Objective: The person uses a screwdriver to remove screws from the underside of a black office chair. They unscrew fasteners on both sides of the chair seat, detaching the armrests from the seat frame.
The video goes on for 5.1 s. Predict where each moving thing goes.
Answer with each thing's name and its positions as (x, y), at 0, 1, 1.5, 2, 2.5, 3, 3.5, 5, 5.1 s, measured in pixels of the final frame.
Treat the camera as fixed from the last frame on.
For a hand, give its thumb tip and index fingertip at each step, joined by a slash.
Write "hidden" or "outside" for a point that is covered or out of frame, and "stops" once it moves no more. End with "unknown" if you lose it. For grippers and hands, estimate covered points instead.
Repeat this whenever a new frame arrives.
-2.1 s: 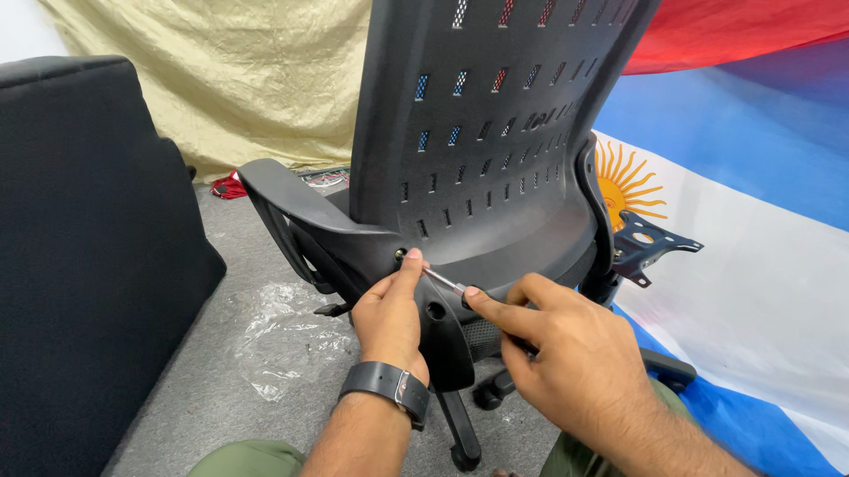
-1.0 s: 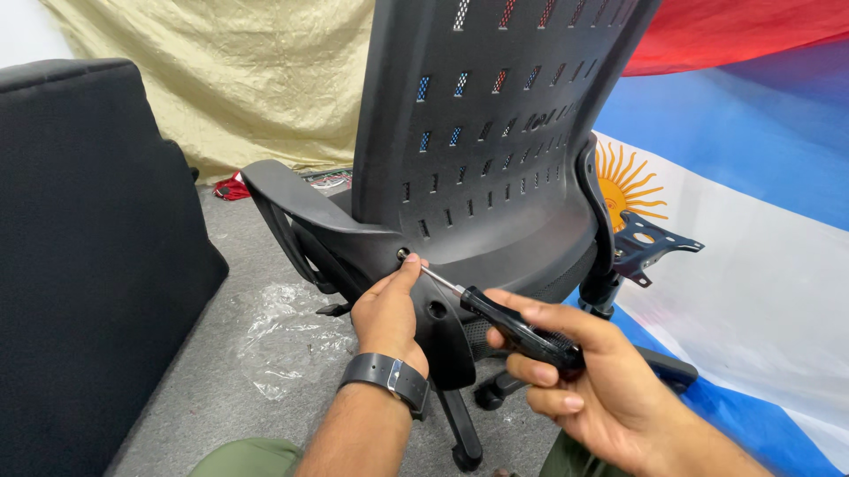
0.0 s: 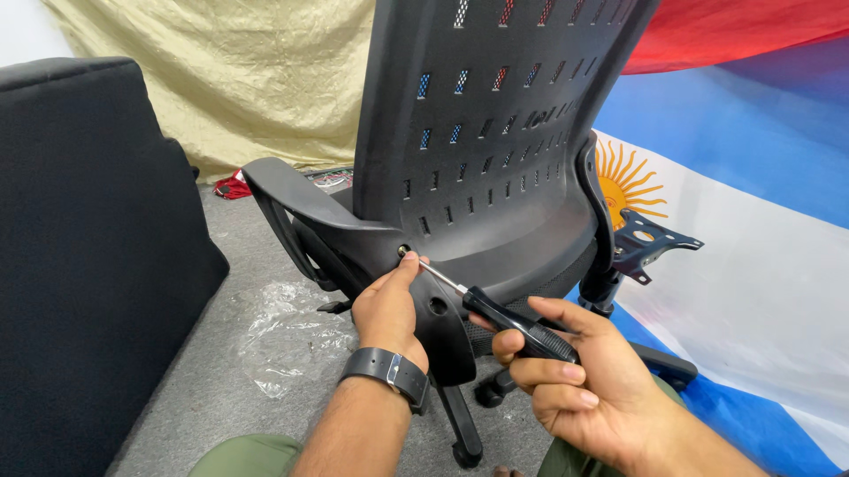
black-handled screwdriver: (494, 311) (491, 318) (479, 319) (477, 314) (487, 316) (475, 304) (486, 317) stops
right hand: (535, 305)/(486, 315) (507, 316)/(467, 303) (483, 380)/(476, 307) (500, 329)/(492, 292) (537, 321)/(486, 311) (504, 341)/(477, 297) (517, 323)/(474, 307) (530, 314)/(480, 330) (514, 318)/(480, 323)

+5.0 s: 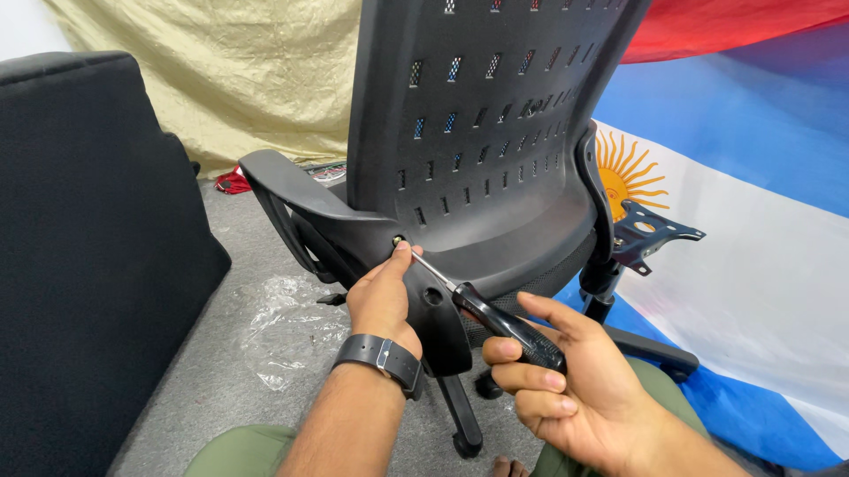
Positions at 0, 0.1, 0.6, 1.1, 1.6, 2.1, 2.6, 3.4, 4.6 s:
black-handled screwdriver: (483, 309) (480, 307) (470, 289) (484, 306) (468, 292) (475, 307) (472, 295) (473, 299) (476, 292)
right hand: (527, 302)/(476, 319) (511, 307)/(477, 312) (500, 328)/(471, 281) (528, 301)/(488, 319) (496, 332)/(466, 287) (524, 308)/(469, 305) (492, 338)/(469, 294) (489, 338)/(482, 278) (509, 338)/(482, 277)

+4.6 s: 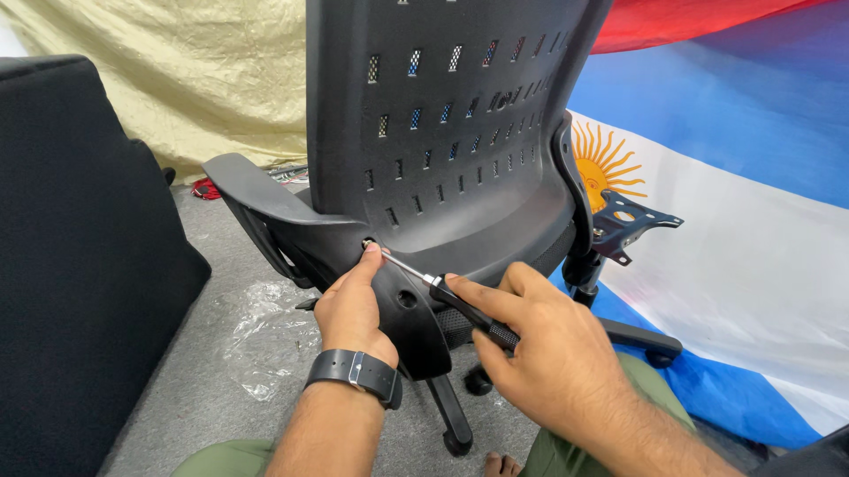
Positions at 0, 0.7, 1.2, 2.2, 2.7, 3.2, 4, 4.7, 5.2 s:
black-handled screwdriver: (451, 297) (450, 301) (453, 307) (453, 316) (450, 312) (446, 302) (440, 310) (460, 306) (444, 299)
right hand: (485, 342)/(456, 281) (462, 331)/(447, 277) (477, 330)/(443, 293) (484, 323)/(439, 310) (482, 346)/(460, 298) (467, 339)/(446, 282) (460, 347)/(438, 281) (487, 328)/(441, 301) (475, 334)/(436, 286)

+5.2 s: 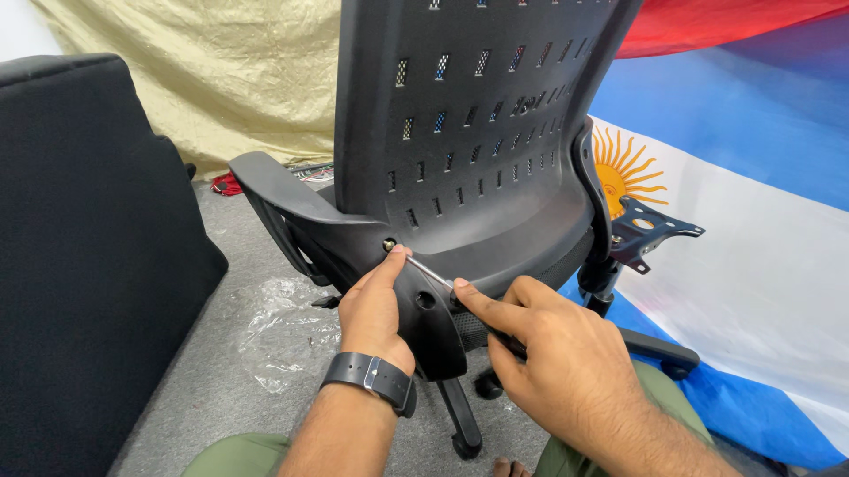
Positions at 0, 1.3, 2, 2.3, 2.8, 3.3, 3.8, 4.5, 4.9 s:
black-handled screwdriver: (464, 301) (471, 322) (477, 318) (475, 303) (477, 319) (475, 305) (467, 329) (472, 300) (474, 316)
right hand: (495, 337)/(456, 288) (498, 333)/(451, 312) (515, 323)/(458, 332) (500, 347)/(487, 295) (536, 326)/(471, 339) (507, 348)/(482, 287) (488, 335)/(456, 312) (503, 338)/(481, 285) (504, 321)/(465, 318)

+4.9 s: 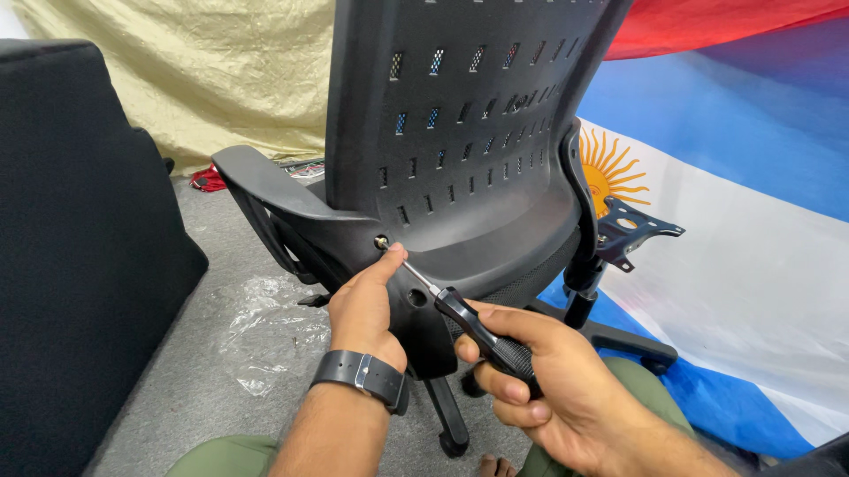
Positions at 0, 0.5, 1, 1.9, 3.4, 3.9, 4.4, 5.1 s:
black-handled screwdriver: (463, 315) (457, 311) (459, 300) (461, 295) (461, 310) (470, 312) stops
left hand: (398, 247)/(394, 253) (393, 244)/(394, 251) (390, 249)/(392, 253) (394, 246)/(393, 254) (371, 250)/(385, 255) (375, 269)/(361, 256) (381, 252)/(378, 243) (386, 252)/(374, 245)
right hand: (493, 321)/(454, 318) (468, 360)/(448, 287) (481, 318)/(456, 300) (483, 309)/(456, 287) (477, 354)/(477, 315) (479, 354)/(481, 325) (474, 350)/(474, 329) (474, 353)/(472, 338)

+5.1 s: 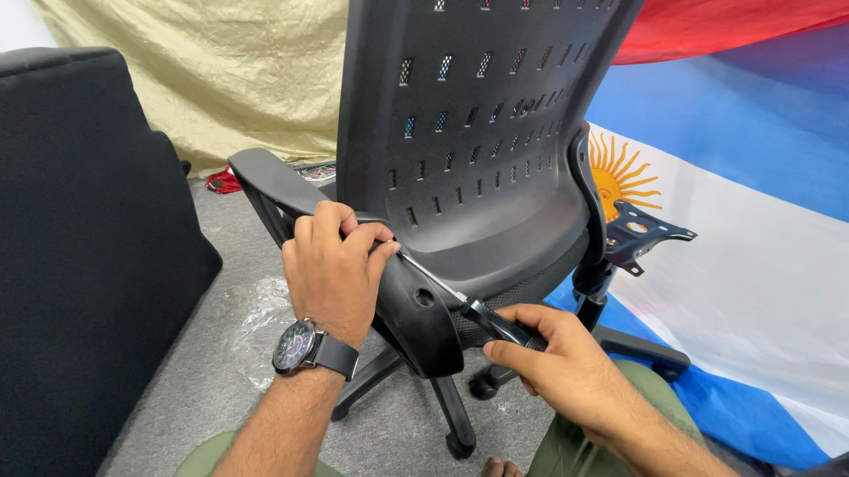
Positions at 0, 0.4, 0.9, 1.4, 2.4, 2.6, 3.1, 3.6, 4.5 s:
black-handled screwdriver: (476, 310) (478, 312) (486, 316) (498, 331) (495, 331) (491, 332) (505, 338) (492, 333) (501, 336)
small metal screw: hidden hidden (386, 265) (371, 340) hidden hidden hidden hidden hidden
left hand: (397, 248)/(385, 241) (402, 253)/(390, 248) (372, 244)/(374, 240) (347, 297)/(357, 312) (421, 293)/(404, 290) stops
right hand: (483, 350)/(481, 334) (484, 350)/(483, 336) (492, 354)/(490, 340) (514, 366)/(511, 345) (506, 360)/(494, 328) (513, 372)/(501, 318) (532, 333)/(497, 320) (509, 370)/(486, 312) (531, 347)/(506, 324)

